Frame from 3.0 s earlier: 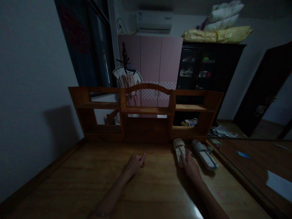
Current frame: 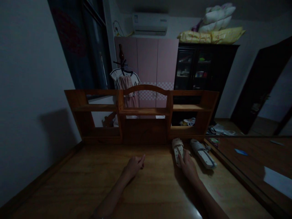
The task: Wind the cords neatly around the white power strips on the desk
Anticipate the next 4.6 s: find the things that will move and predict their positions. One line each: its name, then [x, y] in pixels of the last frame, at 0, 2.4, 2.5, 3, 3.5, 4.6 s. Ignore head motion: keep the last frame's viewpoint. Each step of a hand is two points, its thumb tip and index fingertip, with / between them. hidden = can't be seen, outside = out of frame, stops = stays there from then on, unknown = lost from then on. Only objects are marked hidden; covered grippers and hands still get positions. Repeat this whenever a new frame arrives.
cream-white power strip with wrapped cord: [179, 153] hidden hidden hidden [65, 166] [65, 166]
white power strip with grey cord: [203, 155] hidden [169, 153] [116, 156] [98, 159] [103, 154]

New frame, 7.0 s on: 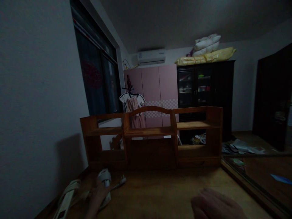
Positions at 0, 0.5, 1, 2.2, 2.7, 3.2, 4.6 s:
white power strip with grey cord: hidden [129, 180] [151, 176] [163, 186] [140, 167] [151, 169] [164, 192]

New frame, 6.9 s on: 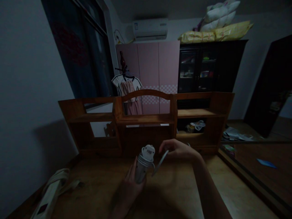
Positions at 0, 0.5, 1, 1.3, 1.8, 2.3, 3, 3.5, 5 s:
white power strip with grey cord: [144, 164] [133, 161] [144, 164] [135, 162] [143, 167] [148, 173] [144, 164] [136, 163] [154, 170]
left hand: [143, 174]/[136, 159] [137, 167]/[127, 157] [144, 176]/[135, 158] [138, 167]/[127, 156] [144, 177]/[132, 159] [144, 184]/[136, 165] [143, 174]/[136, 158] [139, 167]/[129, 155] [147, 183]/[148, 166]
right hand: [164, 158]/[159, 153] [169, 156]/[168, 157] [176, 130]/[178, 132] [191, 124]/[191, 132] [164, 150]/[164, 149] [147, 166]/[147, 164] [156, 143]/[156, 143] [163, 140]/[162, 146] [188, 125]/[183, 130]

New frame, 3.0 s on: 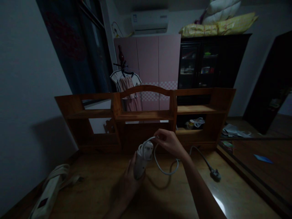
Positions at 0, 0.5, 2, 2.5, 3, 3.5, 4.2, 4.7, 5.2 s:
white power strip with grey cord: [143, 159] [134, 158] [153, 165] [159, 172] [147, 158] [147, 160] [143, 160] [156, 169] [151, 163]
left hand: [142, 169]/[135, 154] [138, 163]/[128, 151] [146, 178]/[146, 161] [149, 183]/[155, 172] [141, 170]/[142, 157] [140, 172]/[142, 157] [141, 170]/[137, 154] [147, 184]/[152, 167] [145, 176]/[146, 158]
right hand: [155, 138]/[155, 139] [162, 136]/[161, 142] [187, 121]/[182, 125] [204, 120]/[199, 127] [185, 130]/[183, 136] [187, 123]/[181, 128] [189, 119]/[186, 122] [199, 117]/[201, 119] [220, 115]/[219, 112]

